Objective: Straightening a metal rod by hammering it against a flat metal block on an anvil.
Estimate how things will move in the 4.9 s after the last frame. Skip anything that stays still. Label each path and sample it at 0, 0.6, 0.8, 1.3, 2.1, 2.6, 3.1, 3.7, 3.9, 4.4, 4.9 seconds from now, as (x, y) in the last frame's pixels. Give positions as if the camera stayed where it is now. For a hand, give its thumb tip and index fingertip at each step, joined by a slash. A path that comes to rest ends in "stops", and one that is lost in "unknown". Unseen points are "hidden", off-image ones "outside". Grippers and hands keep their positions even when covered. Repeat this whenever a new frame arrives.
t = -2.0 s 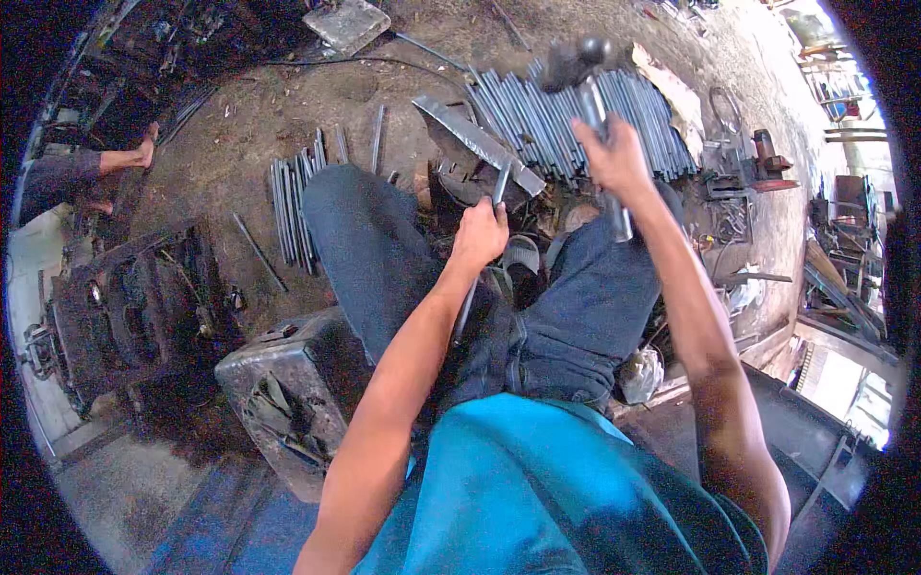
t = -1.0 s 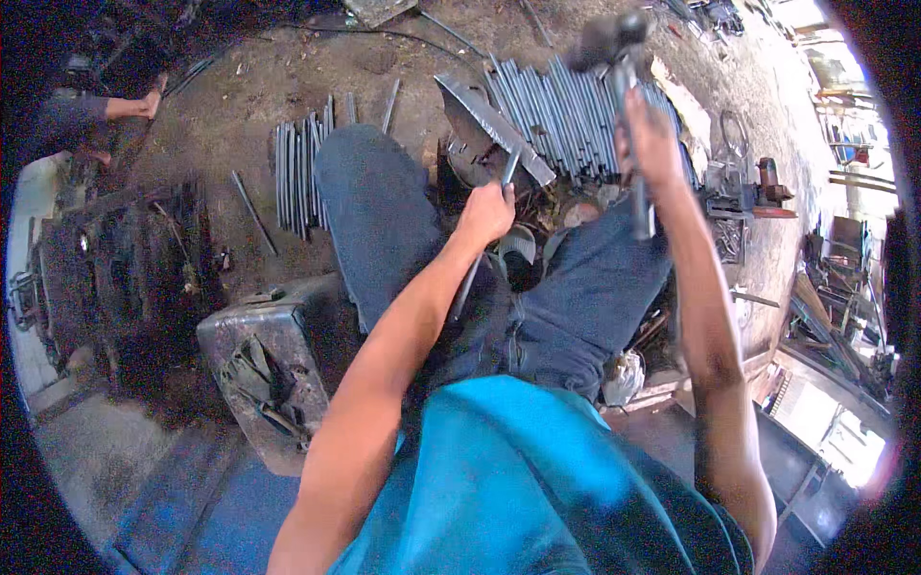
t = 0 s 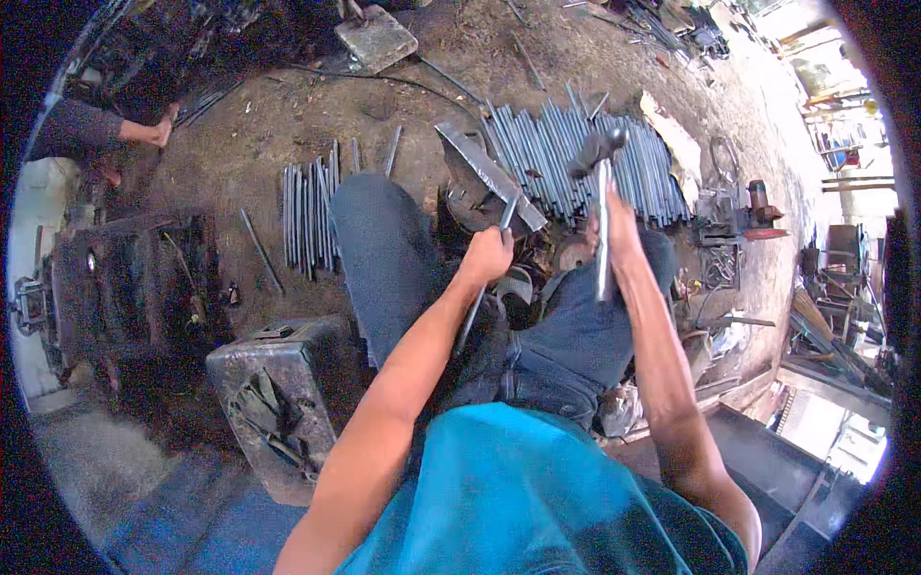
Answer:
steel ball-peen hammer: (603, 194) (545, 190) (553, 224) (717, 102) (545, 201) (742, 44) (601, 235) (763, 81) (710, 92) (555, 205) (715, 39)
gray metal rod: (488, 269) (481, 266) (492, 265) (485, 269) (484, 270) (489, 260) (458, 277) (481, 259) stops
left hand: (511, 229)/(499, 244) (501, 228)/(491, 245) (504, 233)/(493, 248) (507, 226)/(496, 241) (503, 227)/(496, 244) (508, 221)/(497, 240) (469, 232)/(463, 253) (500, 216)/(492, 236) stops
right hand: (612, 183)/(600, 215) (541, 193)/(546, 199) (552, 211)/(545, 238) (757, 59)/(700, 72) (559, 190)/(535, 222) (814, 68)/(739, 48) (606, 218)/(589, 243) unknown

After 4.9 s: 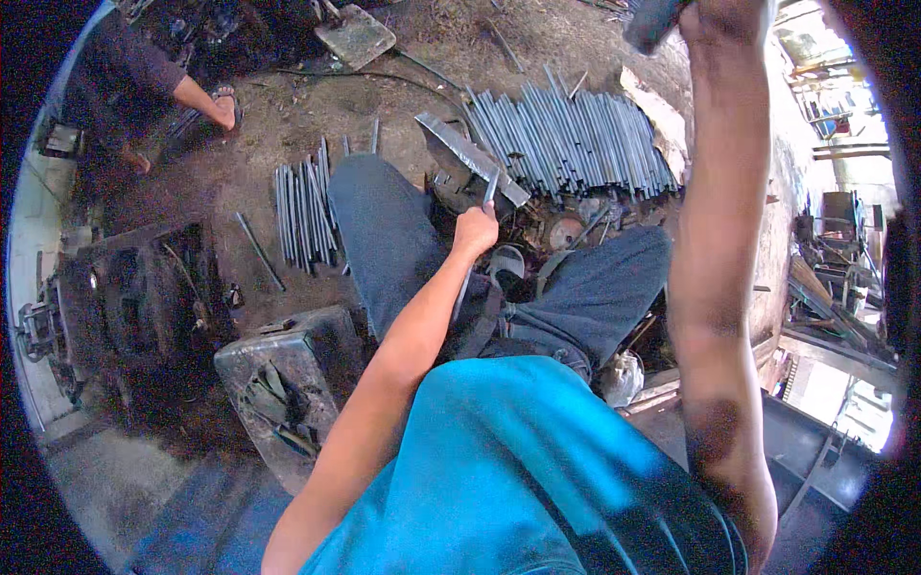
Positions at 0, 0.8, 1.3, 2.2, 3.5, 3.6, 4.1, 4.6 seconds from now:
steel ball-peen hammer: (659, 14) (550, 139) (689, 10) (544, 200) (528, 196) (532, 195) (531, 199) (601, 120)

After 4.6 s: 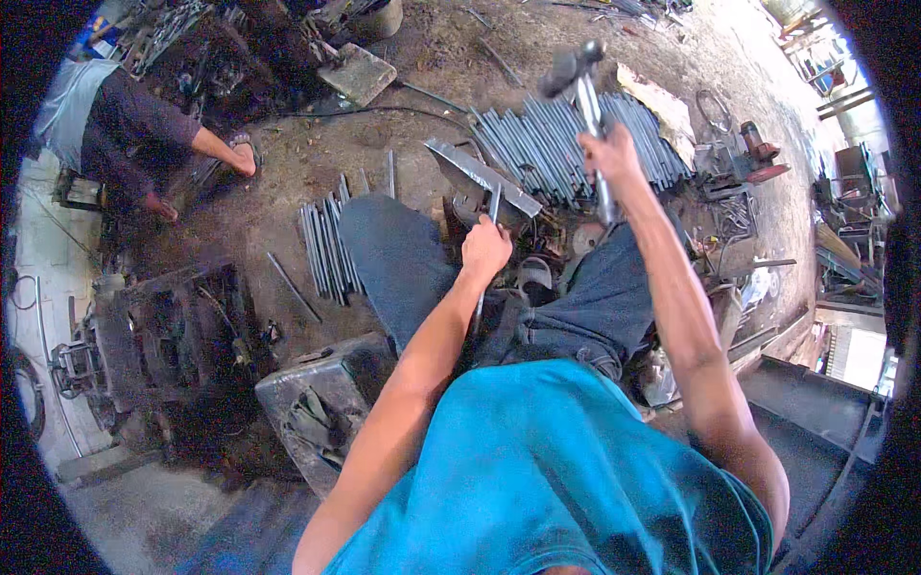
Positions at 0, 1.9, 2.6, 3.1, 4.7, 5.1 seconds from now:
steel ball-peen hammer: (591, 118) (547, 199) (659, 14) (538, 202) (559, 221) (544, 218)
left hand: (501, 227)/(486, 228) (514, 239)/(506, 240) (506, 230)/(498, 239) (497, 238)/(494, 245) (509, 230)/(497, 236) (503, 230)/(491, 233)
right hand: (579, 135)/(592, 128) (556, 209)/(562, 202) outside/(620, 9) (532, 215)/(539, 217) (545, 236)/(549, 237) (526, 235)/(536, 234)

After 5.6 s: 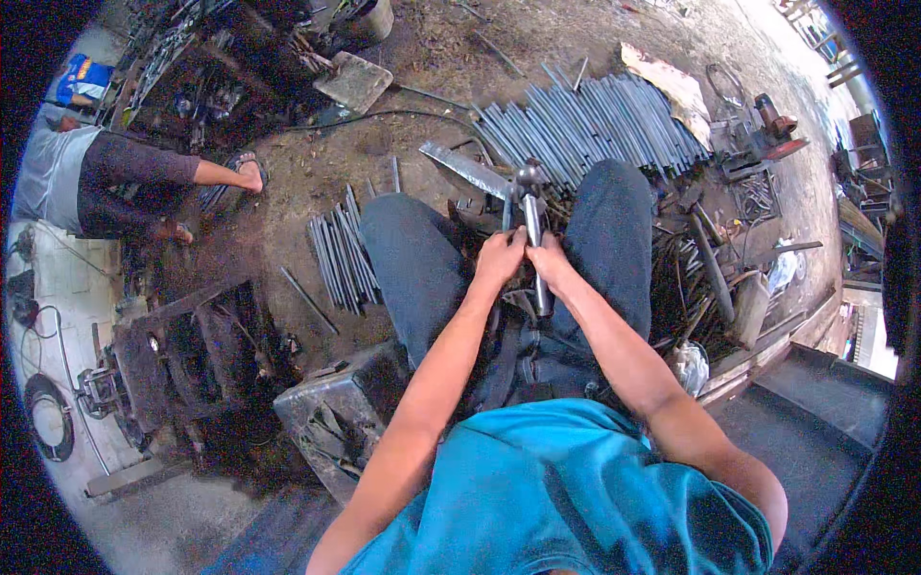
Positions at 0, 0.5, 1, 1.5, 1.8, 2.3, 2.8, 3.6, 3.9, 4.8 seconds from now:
steel ball-peen hammer: (534, 224) (528, 226) (526, 228) (534, 226) (540, 218) (548, 180) (541, 202) (540, 203) (554, 106) (565, 64)
gray metal rod: (502, 256) (502, 251) (487, 251) (494, 257) (499, 260) (506, 261) (513, 257) (511, 262) (505, 279) (500, 281)
left hand: (517, 233)/(513, 235) (521, 223)/(521, 229) (501, 228)/(501, 227) (502, 230)/(480, 229) (503, 229)/(485, 227) (512, 226)/(507, 241) (514, 225)/(518, 246) (507, 215)/(519, 244) (504, 218)/(516, 243) (499, 219)/(513, 242)
right hand: (520, 248)/(520, 237) (520, 250)/(523, 228) (515, 242)/(517, 238) (515, 232)/(529, 216) (521, 219)/(525, 216) (525, 183)/(537, 183) (535, 201)/(541, 193) (527, 192)/(538, 191) (528, 119)/(541, 119) (535, 58)/(557, 67)

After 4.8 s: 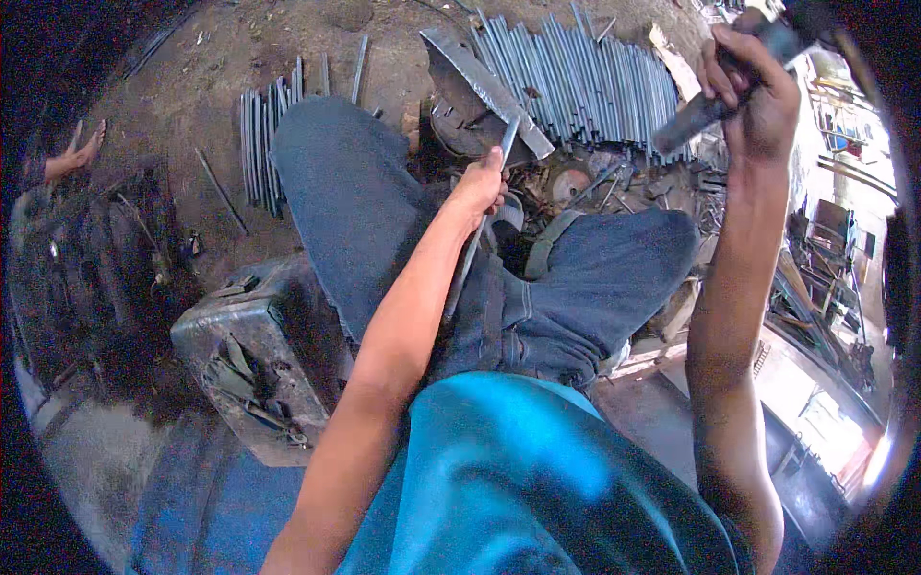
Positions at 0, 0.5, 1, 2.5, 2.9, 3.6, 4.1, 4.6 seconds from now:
steel ball-peen hammer: (748, 72) (625, 80) (557, 158) (561, 153) (699, 84) (655, 114) (570, 180) (750, 104)
gray metal rod: (481, 217) (485, 216) (494, 203) (506, 207) (487, 216) (484, 216) (489, 210) (493, 214)
left hand: (503, 147)/(510, 178) (503, 148)/(507, 181) (515, 153)/(501, 181) (528, 162)/(518, 187) (519, 159)/(514, 184) (508, 158)/(504, 178) (513, 165)/(497, 171) (521, 162)/(500, 176)
right hand: (720, 39)/(736, 66) (594, 85)/(606, 93) (551, 164)/(554, 168) (550, 159)/(559, 157) (669, 61)/(678, 86) (643, 107)/(645, 113) (554, 179)/(569, 184) (773, 88)/(752, 73)

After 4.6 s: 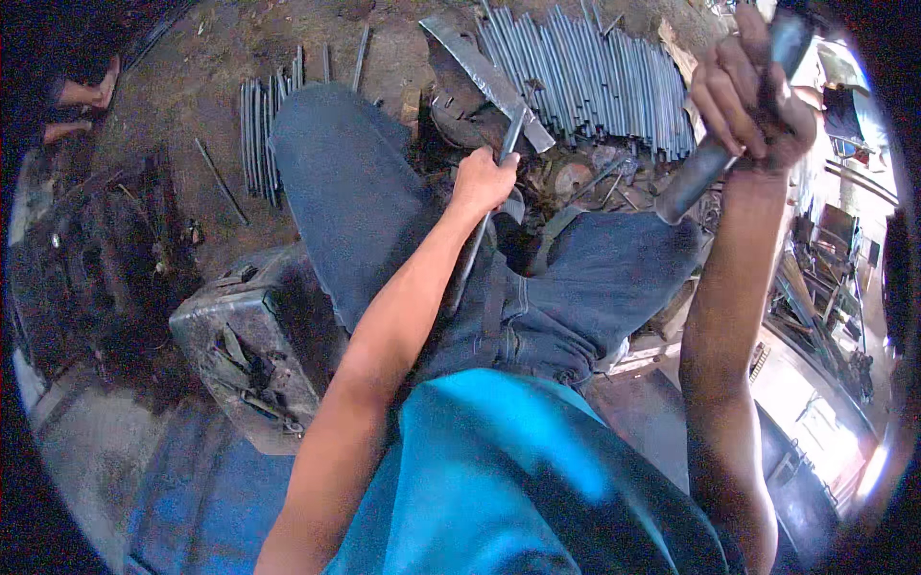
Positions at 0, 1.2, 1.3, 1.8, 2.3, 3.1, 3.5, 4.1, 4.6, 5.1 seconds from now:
steel ball-peen hammer: (748, 101) (514, 173) (513, 169) (507, 165) (508, 165) (522, 166) (592, 157) (546, 154) (730, 67) (575, 127)
gray metal rod: (484, 210) (491, 218) (496, 235) (491, 223) (498, 217) (463, 192) (480, 190) (479, 194) (480, 206) (482, 203)
left hand: (512, 157)/(491, 171) (512, 208)/(485, 218) (520, 222)/(491, 232) (515, 217)/(485, 231) (521, 206)/(486, 222) (495, 153)/(465, 158) (506, 158)/(483, 165) (503, 152)/(490, 175) (506, 150)/(491, 177) (507, 148)/(500, 176)
right hand: (774, 84)/(751, 67) (491, 175)/(502, 175) (488, 173)/(498, 172) (491, 161)/(494, 165) (494, 158)/(490, 162) (503, 163)/(512, 165) (568, 154)/(576, 161) (536, 159)/(548, 161) (743, 45)/(732, 62) (569, 134)/(571, 134)

